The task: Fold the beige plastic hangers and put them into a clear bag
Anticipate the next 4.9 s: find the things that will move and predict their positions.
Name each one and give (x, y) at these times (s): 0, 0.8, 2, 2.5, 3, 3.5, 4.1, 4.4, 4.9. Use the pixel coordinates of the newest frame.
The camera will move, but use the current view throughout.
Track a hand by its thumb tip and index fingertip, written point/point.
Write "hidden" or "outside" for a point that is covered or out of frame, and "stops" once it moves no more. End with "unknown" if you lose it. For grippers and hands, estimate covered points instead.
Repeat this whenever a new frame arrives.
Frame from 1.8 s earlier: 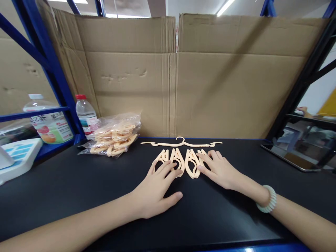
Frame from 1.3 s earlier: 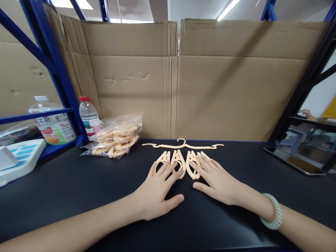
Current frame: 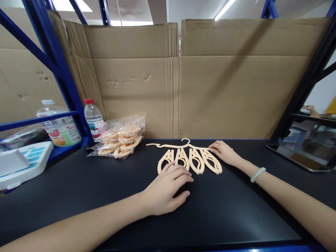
beige folding plastic hanger: (187, 146) (195, 134) (184, 144) (187, 147) (190, 179) (193, 176) (193, 176) (222, 150) (226, 160)
left hand: (188, 193)/(195, 184) (166, 156)/(166, 152) (169, 155)/(168, 150) (168, 155)/(165, 149) (183, 168)/(179, 170) (187, 171)/(184, 168) (185, 171)/(184, 165) (181, 170)/(183, 164) (179, 179)/(184, 166)
right hand: (211, 148)/(208, 150) (217, 145)/(216, 144) (221, 147)/(211, 146) (217, 145)/(215, 142) (202, 164)/(200, 155) (196, 172)/(195, 170) (198, 170)/(191, 167) (221, 145)/(217, 140) (224, 159)/(218, 156)

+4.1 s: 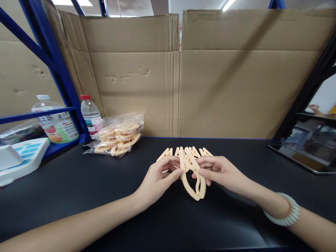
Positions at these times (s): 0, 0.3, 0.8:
beige folding plastic hanger: (192, 177) (222, 149) (226, 160)
left hand: (184, 171)/(183, 165) (179, 170)/(181, 163) (178, 178)/(183, 165)
right hand: (197, 170)/(190, 167) (222, 144)/(218, 139) (225, 158)/(218, 155)

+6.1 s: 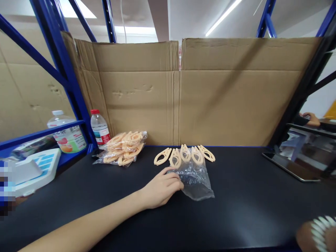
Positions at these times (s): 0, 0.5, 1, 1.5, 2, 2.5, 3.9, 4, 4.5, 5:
beige folding plastic hanger: (206, 153) (206, 153) (206, 153) (203, 152) (220, 160) (222, 183) (205, 182) stops
beige folding plastic hanger: (197, 155) (197, 155) (197, 155) (197, 155) (197, 155) (197, 155) (212, 158) (216, 158) (210, 208) (186, 178)
clear plastic bag: (194, 179) (192, 179) (190, 178) (195, 179) (195, 180) (202, 190) (204, 192) (203, 191) (202, 191) (202, 194)
left hand: (177, 188)/(184, 191) (175, 177)/(180, 173) (175, 173)/(177, 169) (176, 186)/(182, 187) (177, 191)/(191, 190) (184, 210)/(199, 196) (188, 218)/(202, 202) (188, 218)/(202, 201) (187, 216)/(203, 192) (187, 217)/(203, 194)

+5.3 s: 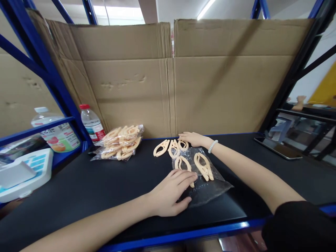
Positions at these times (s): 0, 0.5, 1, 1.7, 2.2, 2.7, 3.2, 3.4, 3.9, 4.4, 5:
beige folding plastic hanger: (161, 148) (161, 148) (161, 148) (161, 148) (161, 148) (161, 148) (161, 148) (161, 148) (165, 143) (221, 206) (199, 165)
beige folding plastic hanger: (174, 148) (174, 148) (174, 148) (174, 148) (183, 144) (222, 190) (183, 162) stops
beige folding plastic hanger: (183, 144) (213, 143) (211, 185) (202, 163) stops
left hand: (189, 200)/(200, 178) (188, 198)/(201, 180) (187, 195)/(201, 173) (189, 198)/(201, 186) (190, 201)/(199, 185) (188, 198)/(200, 175) (188, 198)/(199, 174) (188, 198)/(200, 177) (188, 200)/(199, 178) (186, 196)/(198, 171) (174, 203)/(190, 196)
right hand: (190, 141)/(179, 140) (223, 141)/(218, 142) (227, 207)/(214, 202) (184, 142)/(172, 143) (192, 141)/(189, 144) (261, 200)/(244, 193) (202, 174)/(194, 177) (180, 146)/(171, 146) (173, 142)/(170, 144) (263, 231)/(238, 220) (242, 195)/(221, 192)

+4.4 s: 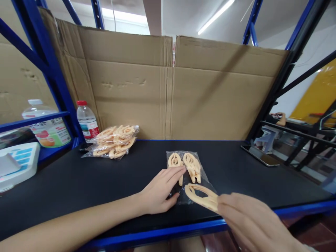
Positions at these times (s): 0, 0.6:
beige folding plastic hanger: (204, 197) (189, 166)
left hand: (176, 194)/(188, 171) (164, 200)/(179, 193)
right hand: (235, 217)/(217, 210) (225, 194)/(207, 191)

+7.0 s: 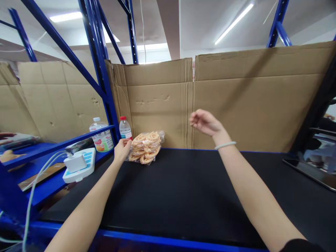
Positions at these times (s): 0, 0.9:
left hand: (130, 140)/(130, 141) (140, 140)/(136, 138)

